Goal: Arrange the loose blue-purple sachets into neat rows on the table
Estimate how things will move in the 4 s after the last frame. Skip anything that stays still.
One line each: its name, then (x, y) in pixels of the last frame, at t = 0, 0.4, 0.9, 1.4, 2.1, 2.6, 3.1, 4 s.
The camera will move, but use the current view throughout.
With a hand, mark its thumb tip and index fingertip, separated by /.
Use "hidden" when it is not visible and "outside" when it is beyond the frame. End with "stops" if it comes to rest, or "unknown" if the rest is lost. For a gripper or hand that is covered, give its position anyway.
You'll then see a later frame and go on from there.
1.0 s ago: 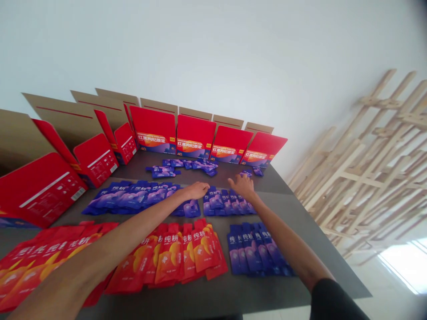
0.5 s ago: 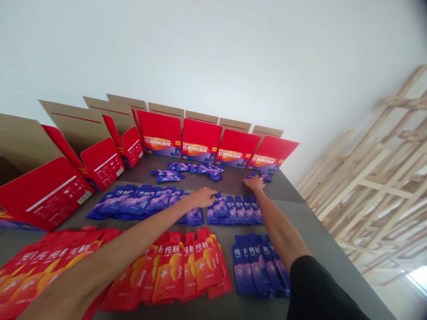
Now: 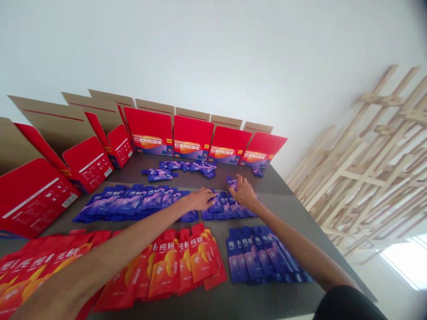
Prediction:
blue-purple sachet: (232, 183) (231, 200) (231, 202) hidden hidden hidden hidden hidden
blue-purple sachet: (258, 172) (258, 172) (258, 172) (256, 171) (252, 175) (245, 184) (246, 197) hidden
left hand: (214, 202)/(217, 197) (214, 205)/(217, 199) (218, 207)/(225, 205) (220, 207)/(224, 206) (224, 211)/(229, 209) (223, 214)/(228, 212) (228, 212)/(232, 209) (195, 224)/(203, 218)
right hand: (233, 187)/(238, 176) (224, 203)/(230, 191) (247, 181)/(252, 177) (252, 177)/(254, 173) (250, 179)/(256, 177) (243, 187)/(250, 178) (234, 201)/(243, 189) (212, 178)/(213, 173)

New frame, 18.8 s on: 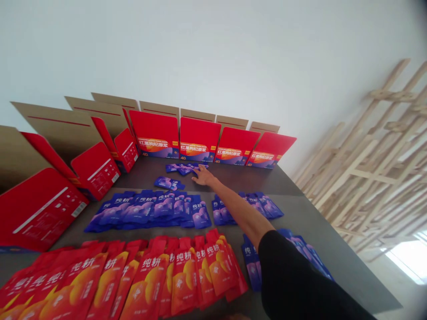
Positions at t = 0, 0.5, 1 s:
blue-purple sachet: (199, 169) (223, 174) (250, 179)

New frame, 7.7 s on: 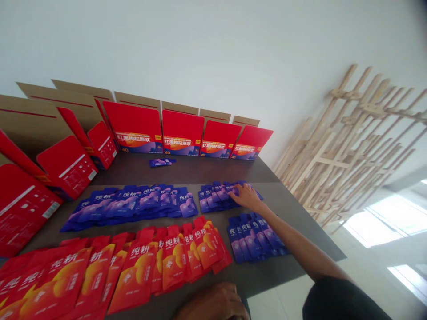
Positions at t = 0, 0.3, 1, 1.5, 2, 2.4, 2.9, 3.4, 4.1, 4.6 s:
blue-purple sachet: (232, 190) (232, 190) (232, 190) (231, 190) (231, 190) (233, 188) (224, 193) (223, 193) hidden hidden
blue-purple sachet: hidden hidden (218, 188) (218, 186) (218, 185) (216, 183) (212, 178) stops
right hand: (230, 193)/(235, 188) (231, 193)/(235, 187) (231, 192)/(235, 187) (230, 193)/(235, 188) (230, 194)/(235, 188) (232, 191)/(238, 186) (222, 196)/(227, 189) (221, 196)/(226, 190) (217, 194)/(215, 182) (214, 196)/(214, 190)

